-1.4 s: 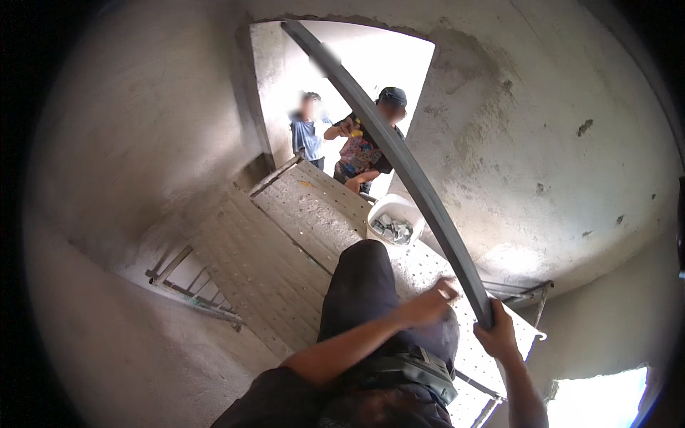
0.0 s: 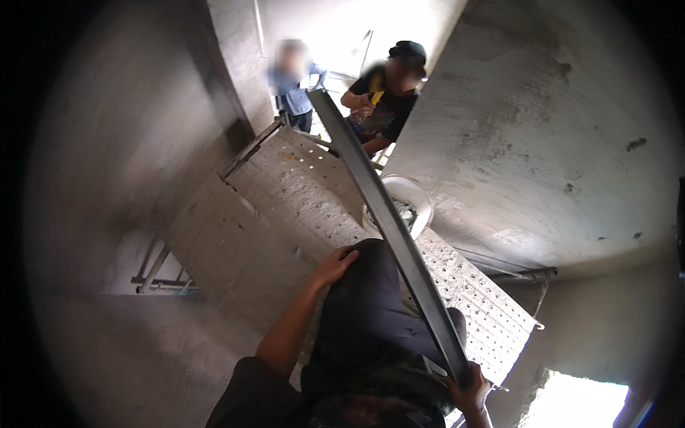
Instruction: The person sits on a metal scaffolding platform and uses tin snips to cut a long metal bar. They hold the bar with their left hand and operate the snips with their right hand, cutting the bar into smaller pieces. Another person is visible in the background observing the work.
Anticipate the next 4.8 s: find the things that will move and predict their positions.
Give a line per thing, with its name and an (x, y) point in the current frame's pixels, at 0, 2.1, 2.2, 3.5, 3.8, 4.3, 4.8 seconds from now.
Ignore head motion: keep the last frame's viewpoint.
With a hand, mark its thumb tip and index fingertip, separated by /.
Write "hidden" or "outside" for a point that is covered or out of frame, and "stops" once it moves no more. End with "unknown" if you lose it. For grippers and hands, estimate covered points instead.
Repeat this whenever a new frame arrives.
long gray metal channel bar: (398, 238) (547, 245) (539, 240) (473, 200) (474, 198) (482, 173) (492, 183)
left hand: (358, 252)/(353, 248) (388, 207)/(387, 205) (387, 207)/(386, 205) (334, 205)/(338, 205) (325, 226)/(329, 228) (344, 45)/(342, 37) (520, 320)/(526, 296)
right hand: (444, 381)/(468, 364) (515, 416)/(540, 419) (516, 413)/(540, 415) (508, 348)/(532, 340) (510, 345)/(533, 337) stops

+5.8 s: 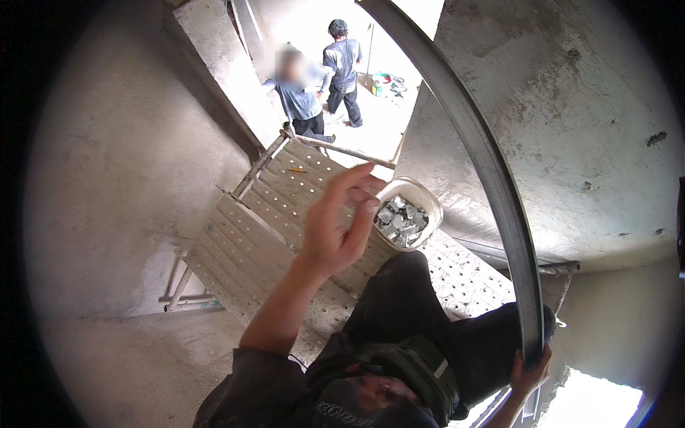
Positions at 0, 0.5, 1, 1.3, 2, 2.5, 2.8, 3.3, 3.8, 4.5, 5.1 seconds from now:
long gray metal channel bar: (498, 182) (491, 182) (499, 179) (502, 169) (514, 164) (513, 162) (510, 162) (496, 170) (499, 170) stops
left hand: (370, 200)/(369, 166) (343, 261)/(336, 247) (322, 264)/(316, 259) (316, 260)/(312, 256) (320, 263)/(310, 254) stops

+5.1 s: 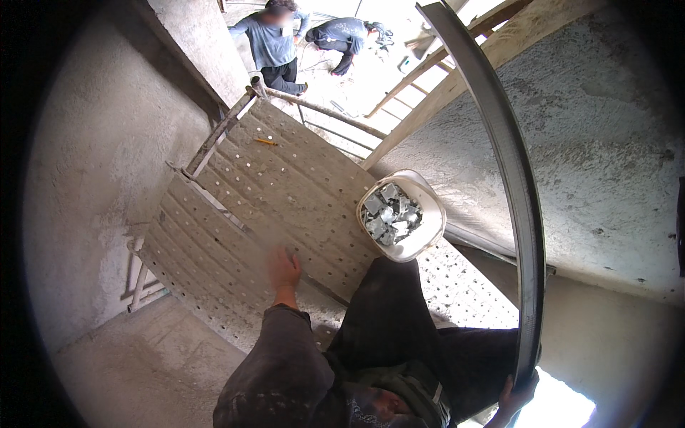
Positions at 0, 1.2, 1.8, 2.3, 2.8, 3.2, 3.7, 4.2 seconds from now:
long gray metal channel bar: (520, 187) (520, 188) (514, 210) (622, 294) (579, 424) outside (613, 412) (625, 398)
left hand: (294, 258)/(282, 247) (294, 256)/(282, 245) (299, 257)/(288, 244) (436, 228)/(437, 201) unknown
right hand: (511, 377)/(535, 369) (511, 375)/(535, 369) (509, 391)/(533, 388) outside outside outside outside outside

